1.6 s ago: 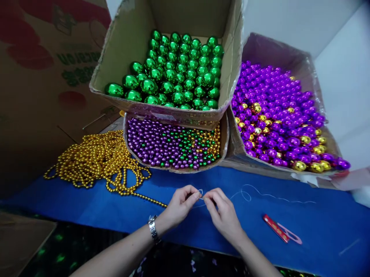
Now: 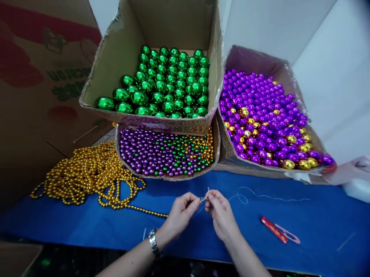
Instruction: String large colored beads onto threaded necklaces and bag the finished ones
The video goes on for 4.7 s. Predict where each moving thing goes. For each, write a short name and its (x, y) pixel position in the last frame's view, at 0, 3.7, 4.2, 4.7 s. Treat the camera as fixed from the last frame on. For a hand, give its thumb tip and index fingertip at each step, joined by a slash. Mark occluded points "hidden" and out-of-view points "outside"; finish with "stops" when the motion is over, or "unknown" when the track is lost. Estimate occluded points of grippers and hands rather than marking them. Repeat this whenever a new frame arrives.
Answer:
long gold bead strand: (87, 174) (81, 189) (79, 186) (77, 182)
left hand: (200, 199)/(199, 208) (118, 225)/(123, 222) unknown

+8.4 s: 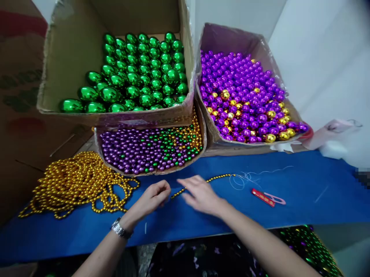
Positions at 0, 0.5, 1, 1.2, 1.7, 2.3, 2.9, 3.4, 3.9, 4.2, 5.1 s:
long gold bead strand: (78, 183) (95, 184) (108, 184) (112, 185) (94, 181) (105, 178) (129, 180) (135, 165) stops
short gold bead strand with thread: (203, 182) (226, 174) (240, 168) (251, 163) (252, 164) (253, 162) (252, 161) (248, 165) (251, 164) (252, 163) (257, 161)
pink thread snips: (273, 199) (273, 199) (272, 192) (272, 195) (230, 190) (241, 175) (235, 181) (328, 159) (355, 231) (343, 230) (327, 215)
right hand: (186, 194)/(181, 183) (239, 161)/(239, 156) (269, 188)/(268, 183) (269, 195)/(267, 191) (229, 193)/(225, 183) (236, 178)/(236, 172) (233, 185)/(234, 183) (309, 170)/(306, 169) (352, 240)/(353, 243) (348, 239)/(335, 234) (330, 224)/(315, 212)

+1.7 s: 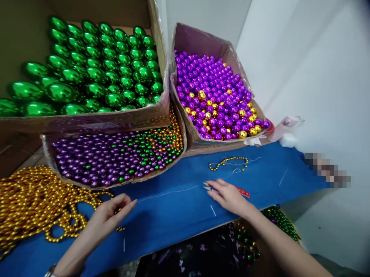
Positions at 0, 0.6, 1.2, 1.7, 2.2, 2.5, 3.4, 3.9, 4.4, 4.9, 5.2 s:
long gold bead strand: (40, 206) (59, 199) (94, 196) (104, 174) stops
short gold bead strand with thread: (229, 160) (230, 158) (230, 157) (226, 161) (229, 160) (230, 159) (234, 157) (224, 161) (212, 165) stops
pink thread snips: (212, 188) (221, 171) (217, 178) (285, 149) (307, 204) (300, 205) (288, 195) (260, 182) (264, 184) stops
long metal needle: (283, 178) (283, 178) (283, 178) (283, 178) (283, 178) (283, 178) (283, 178) (283, 178) (280, 177) (248, 173) (221, 170)
left hand: (136, 203)/(126, 213) (140, 192)/(137, 192) (170, 188)/(168, 184) (244, 174)/(245, 180) (272, 203)/(272, 208) (285, 196)/(283, 200) (288, 175)/(286, 180) unknown
right hand: (211, 190)/(207, 181) (217, 175)/(217, 169) (215, 182)/(216, 180) (273, 160)/(271, 160) (306, 211)/(306, 214) (303, 212)/(294, 209) (291, 202)/(281, 194) (261, 183)/(259, 177) (280, 176)/(278, 170) (272, 169)/(271, 168) (231, 170)/(226, 170)

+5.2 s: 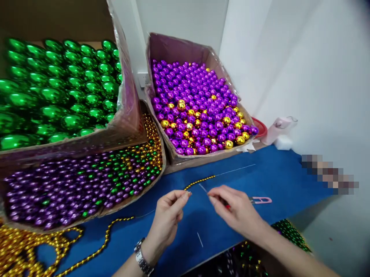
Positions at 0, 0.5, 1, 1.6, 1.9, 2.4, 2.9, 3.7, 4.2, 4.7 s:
short gold bead strand with thread: (197, 182) (194, 183) (194, 183) (193, 183) (193, 183) (193, 183) (194, 183) (188, 188) (194, 189) (192, 189)
long metal needle: (206, 192) (192, 200) (191, 200) (192, 201) (191, 201) (191, 201) (191, 203) (213, 228) (224, 174) hidden
left hand: (189, 194)/(190, 197) (181, 196)/(184, 197) (181, 196)/(184, 197) (183, 197)/(184, 198) (183, 197)/(184, 197) (183, 198)/(184, 197) (183, 198)/(185, 196) (174, 189)/(173, 195) (179, 205)/(180, 208) (180, 203)/(179, 206)
right hand: (213, 197)/(208, 196) (197, 208)/(191, 209) (197, 208)/(191, 209) (196, 209)/(190, 211) (197, 208)/(191, 210) (197, 208)/(191, 210) (195, 210)/(190, 213) (197, 211)/(188, 200) (198, 186)/(191, 175) (180, 158)/(178, 158)

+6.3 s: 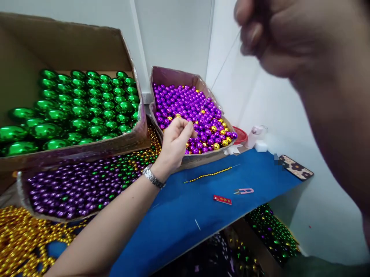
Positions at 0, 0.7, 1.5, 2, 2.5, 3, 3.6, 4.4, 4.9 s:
long metal needle: hidden (167, 57) (198, 72) (238, 31) (175, 62) (126, 99) (150, 121) (178, 164) (180, 169)
left hand: (193, 127)/(192, 132) (164, 178)/(164, 183) (165, 204)/(163, 208) (180, 165)/(181, 167) (166, 201)/(168, 203) (153, 218)/(152, 216) (141, 206)/(141, 208) (139, 182)/(142, 178) (133, 182)/(137, 179)

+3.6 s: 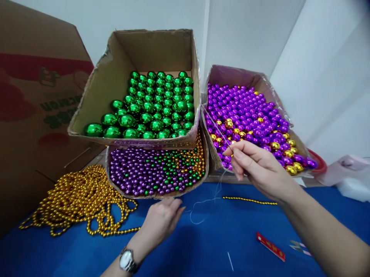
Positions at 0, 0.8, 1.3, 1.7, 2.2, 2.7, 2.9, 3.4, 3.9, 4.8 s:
long metal needle: (217, 128) (230, 181) (231, 188) (224, 191) (218, 193) (219, 194) (217, 193) (213, 187) (205, 188) (221, 181)
loose gold bead: hidden hidden hidden hidden hidden hidden hidden (185, 164) (192, 170) (227, 194)
left hand: (181, 208)/(180, 209) (182, 181)/(184, 177) (177, 178)/(179, 175) (185, 185)/(186, 181) (186, 181)/(189, 176) (189, 182)/(190, 180) (187, 177)/(189, 176) (185, 165)/(187, 163) (191, 169)/(194, 166) (216, 166)/(217, 161)
right hand: (233, 154)/(224, 156) (236, 200)/(230, 202) (237, 207)/(229, 208) (235, 211)/(227, 211) (232, 211)/(225, 208) (232, 211)/(225, 208) (231, 209)/(223, 208) (223, 205)/(216, 201) (220, 205)/(213, 203) (235, 202)/(227, 204)

